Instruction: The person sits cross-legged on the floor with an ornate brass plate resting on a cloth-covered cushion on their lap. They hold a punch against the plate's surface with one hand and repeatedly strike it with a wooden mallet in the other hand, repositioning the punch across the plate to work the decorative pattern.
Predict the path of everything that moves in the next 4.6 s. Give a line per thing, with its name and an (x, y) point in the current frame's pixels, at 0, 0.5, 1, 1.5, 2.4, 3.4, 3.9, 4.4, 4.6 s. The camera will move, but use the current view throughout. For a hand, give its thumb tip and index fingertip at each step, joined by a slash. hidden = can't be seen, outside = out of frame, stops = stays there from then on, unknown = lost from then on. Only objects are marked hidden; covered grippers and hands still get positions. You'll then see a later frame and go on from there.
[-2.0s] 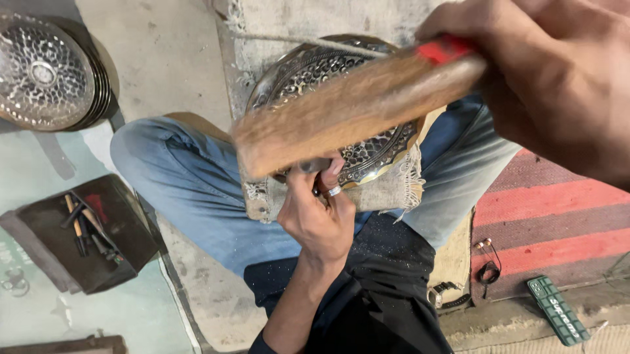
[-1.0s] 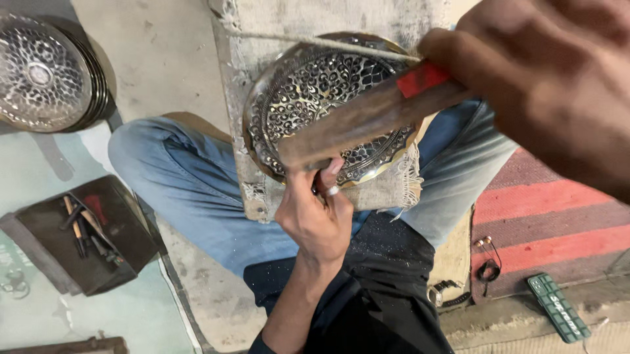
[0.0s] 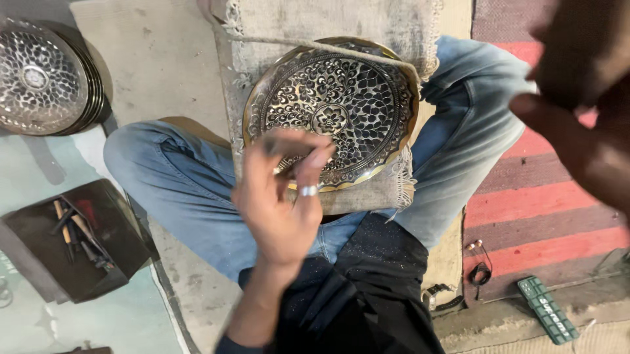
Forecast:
wooden mallet with red tape: (581, 49) (578, 91) (416, 89) (375, 102) (368, 113) (372, 120) (381, 121) (582, 147) (545, 182)
metal punch: (287, 149) (305, 160) (314, 169) (316, 172) (315, 175) (314, 171) (314, 183) (375, 143) (383, 143)
left hand: (318, 152)/(300, 131) (330, 156)/(318, 153) (332, 160)/(318, 154) (330, 163)/(313, 154) (328, 164)/(312, 155) (330, 167)/(319, 159) (327, 166)/(312, 155) (365, 148)/(403, 127) (354, 141)/(397, 127)
right hand: (509, 100)/(530, 60) (505, 154)/(529, 116) (482, 61)/(472, 16) (460, 48)/(430, 28) (470, 76)/(427, 50) (467, 88)/(417, 53) (478, 70)/(457, 48) (511, 161)/(550, 125) (463, 185)/(494, 164)

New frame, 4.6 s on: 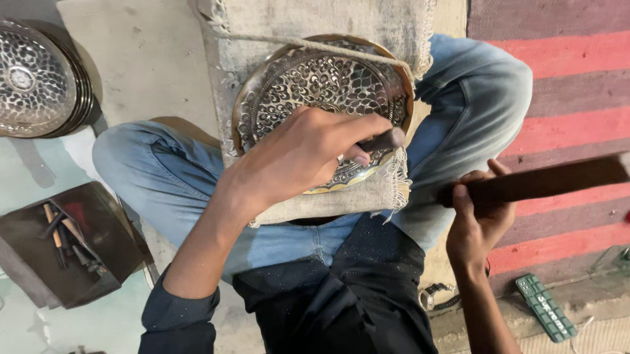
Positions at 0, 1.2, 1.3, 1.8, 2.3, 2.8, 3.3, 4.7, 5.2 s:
wooden mallet with red tape: (541, 182) (541, 142) (563, 138) (489, 143) (462, 145) (455, 145) (448, 149) (456, 138) (450, 140)
metal punch: (377, 143) (382, 149) stops
left hand: (349, 141)/(391, 127) (367, 158)/(385, 136) (362, 150)/(388, 134) (357, 151)/(385, 136) (356, 148)/(388, 135) (356, 142)/(389, 137) (356, 144)/(390, 137) (353, 142)/(384, 138) (354, 141)/(385, 135)
right hand: (460, 185)/(491, 163) (476, 150)/(521, 117) (476, 143)/(512, 126) (465, 150)/(493, 121) (455, 147)/(480, 140) (454, 144)/(470, 141) (451, 148)/(472, 140) (480, 144)/(498, 124) (471, 146)/(500, 118)

